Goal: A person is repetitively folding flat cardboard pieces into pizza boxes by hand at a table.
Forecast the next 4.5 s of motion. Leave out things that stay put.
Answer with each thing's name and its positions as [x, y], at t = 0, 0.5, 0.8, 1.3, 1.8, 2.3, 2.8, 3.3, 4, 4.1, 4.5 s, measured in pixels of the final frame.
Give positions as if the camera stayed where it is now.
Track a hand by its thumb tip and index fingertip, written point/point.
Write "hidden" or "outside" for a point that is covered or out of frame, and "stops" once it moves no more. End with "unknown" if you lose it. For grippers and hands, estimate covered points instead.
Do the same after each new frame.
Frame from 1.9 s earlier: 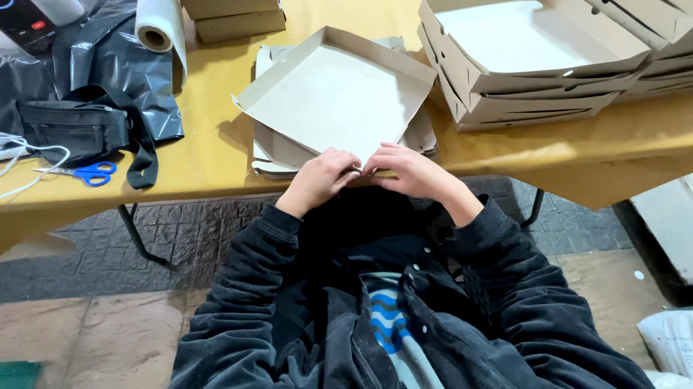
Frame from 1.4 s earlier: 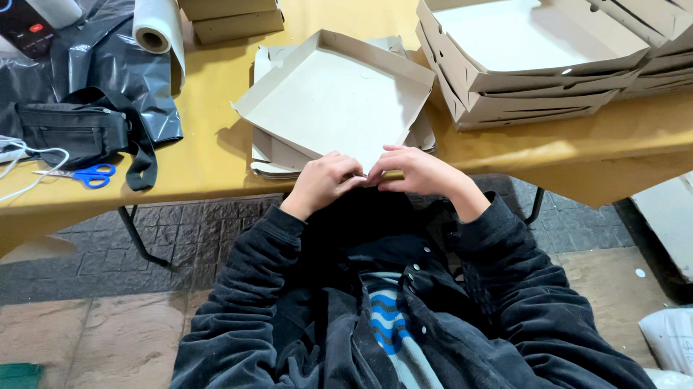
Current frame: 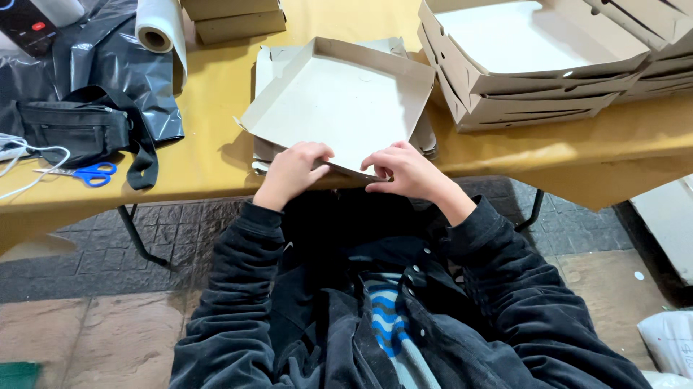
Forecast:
cardboard pizza box tray: [341, 106] [344, 113] [344, 116] [343, 117] [343, 111] [342, 110] [342, 108] [342, 114] stops
left hand: [329, 169]/[329, 160] [277, 175]/[283, 170] [292, 192]/[309, 190] [363, 202]/[372, 202] [362, 185]/[362, 182] [357, 190]/[359, 186] [355, 192]/[356, 186] [314, 171]/[311, 167] [309, 200]/[315, 189] [315, 203]/[323, 194] [322, 188]/[317, 180]
right hand: [366, 190]/[366, 172] [409, 168]/[408, 161] [423, 153]/[415, 144] [402, 170]/[392, 149] [374, 202]/[376, 189] [371, 194]/[369, 186] [364, 193]/[364, 180] [376, 189]/[373, 180] [429, 150]/[424, 142] [423, 152]/[419, 141] [418, 154]/[414, 141]

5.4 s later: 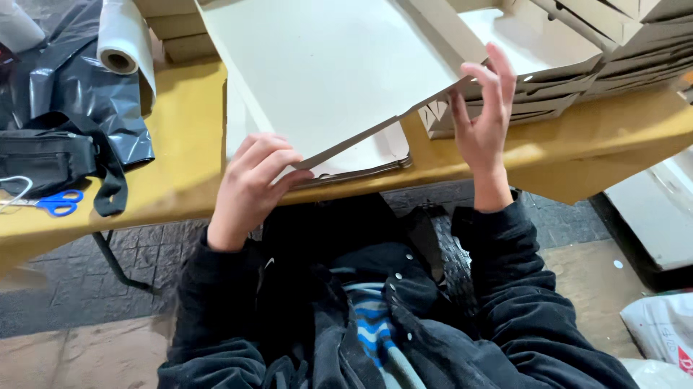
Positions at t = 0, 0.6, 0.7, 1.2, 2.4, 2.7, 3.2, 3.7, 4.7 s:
cardboard pizza box tray: [334, 59] [449, 6] [457, 1] [468, 10] [478, 32] stops
cardboard pizza box tray: [352, 153] [352, 153] [352, 153] [352, 153] [352, 153] [352, 153] [352, 153] [298, 115] [303, 114]
left hand: [312, 170]/[297, 163] [415, 81]/[406, 73] [425, 75]/[416, 66] [440, 68]/[433, 57] [387, 109]/[394, 80] [337, 148]/[341, 132] [289, 186]/[287, 171] [278, 162]/[277, 165] [283, 162]/[281, 164]
right hand: [452, 87]/[460, 69] [522, 75]/[558, 45] [517, 79]/[547, 52] [511, 83]/[533, 57] [505, 77]/[517, 59] [462, 87]/[468, 71] [383, 149]/[376, 139] [406, 135]/[389, 135] [388, 143]/[386, 137]

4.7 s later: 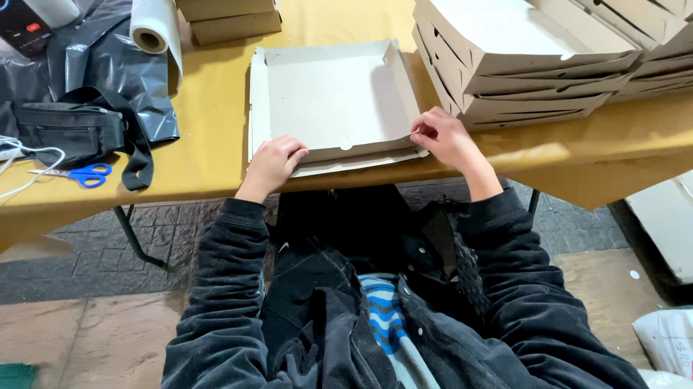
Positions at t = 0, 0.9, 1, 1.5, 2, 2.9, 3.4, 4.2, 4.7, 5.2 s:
cardboard pizza box tray: [336, 103] [327, 107] [321, 110] [312, 116] [310, 108] [312, 104] [311, 104] [327, 108] stops
left hand: [307, 150]/[305, 153] [265, 168]/[269, 165] [276, 177]/[278, 175] [340, 200]/[347, 201] [344, 186]/[342, 180] [339, 190]/[339, 175] [316, 172]/[320, 167] [276, 169]/[276, 168] [284, 185]/[289, 187] [274, 183]/[281, 172]
right hand: [413, 137]/[412, 131] [416, 138]/[415, 135] [418, 135]/[415, 129] [392, 149]/[388, 123] [351, 191]/[344, 187] [348, 177]/[344, 171] [350, 176]/[347, 164] [405, 145]/[408, 141] [407, 139]/[407, 131] [388, 152]/[384, 137]

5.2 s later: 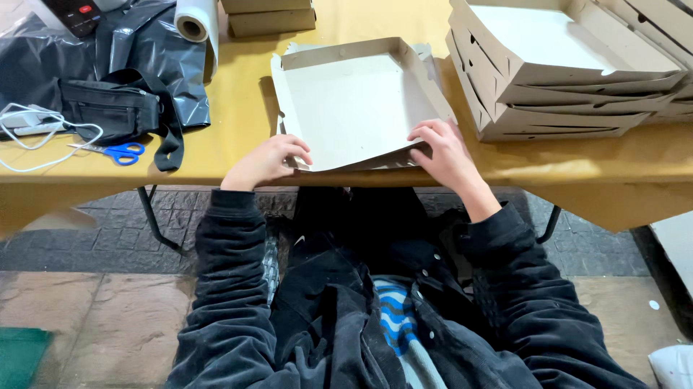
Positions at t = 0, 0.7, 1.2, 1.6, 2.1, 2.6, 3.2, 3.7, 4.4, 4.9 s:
cardboard pizza box tray: [357, 106] [375, 114] [375, 113] [376, 111] [372, 114] [359, 113] [363, 112] [370, 107] [371, 104] [370, 101]
left hand: [298, 175]/[306, 165] [354, 178]/[360, 172] [344, 180]/[357, 176] [335, 181]/[366, 168] [327, 178]/[328, 168] [297, 159]/[300, 155] [313, 180]/[313, 172] [365, 190]/[372, 186] [371, 186]/[370, 178] [364, 202]/[358, 181]
right hand: [413, 154]/[411, 139] [360, 202]/[356, 184] [348, 195]/[346, 186] [348, 187]/[344, 176] [343, 203]/[351, 183] [396, 194]/[390, 183] [438, 158]/[435, 148] [388, 181]/[384, 164] [363, 193]/[363, 185] [357, 186]/[366, 174]

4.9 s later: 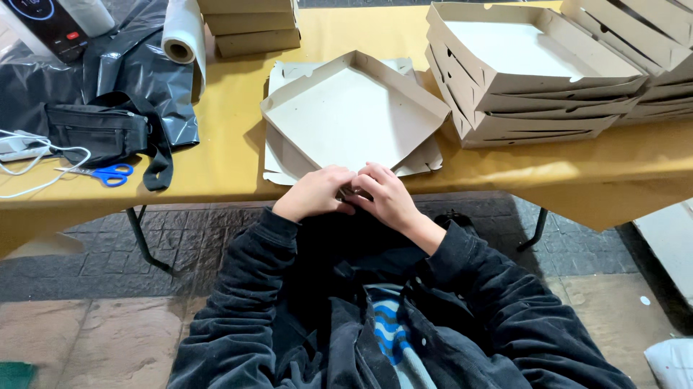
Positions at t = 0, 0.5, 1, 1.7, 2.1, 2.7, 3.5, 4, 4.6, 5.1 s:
cardboard pizza box tray: [354, 116] [337, 114] [335, 63] outside outside [542, 10] [529, 33] stops
cardboard pizza box tray: hidden [341, 110] [341, 110] [341, 110] [341, 110] [341, 110] [341, 110] [341, 110] [341, 110] [321, 102]
left hand: [353, 213]/[346, 193] [310, 181]/[309, 167] [330, 157]/[318, 142] [496, 70]/[486, 53] [521, 61]/[510, 46] [522, 70]/[514, 54] [504, 72]/[497, 65] [376, 154]/[382, 126] [328, 191]/[330, 164] [316, 172]/[318, 167]
right hand: [346, 197]/[354, 186] [391, 154]/[393, 137] [403, 141]/[416, 108] [495, 108]/[483, 104] [512, 112]/[497, 110] [512, 110]/[497, 105] [494, 114]/[478, 112] [435, 150]/[429, 128] [424, 175]/[418, 150] [408, 162]/[404, 138]

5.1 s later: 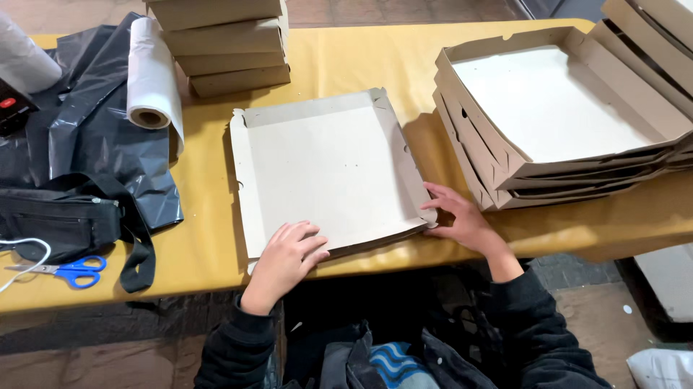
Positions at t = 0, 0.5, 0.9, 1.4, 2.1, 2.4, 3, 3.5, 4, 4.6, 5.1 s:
left hand: [326, 253]/[326, 242] [316, 232]/[310, 232] [319, 232]/[310, 235] [319, 234]/[310, 237] [327, 236]/[321, 237] [327, 237]/[321, 237] [326, 239]/[323, 240] [270, 264]/[273, 259] [316, 272]/[319, 275] [344, 271]/[356, 264] [336, 271]/[361, 246]
right hand: [425, 236]/[420, 209] [426, 206]/[424, 197] [422, 203]/[419, 198] [430, 216]/[427, 212] [411, 216]/[414, 214] [418, 211]/[423, 208] [416, 213]/[419, 211] [424, 206]/[425, 202] [407, 215]/[410, 192] [358, 279]/[352, 273] [351, 270]/[345, 264]

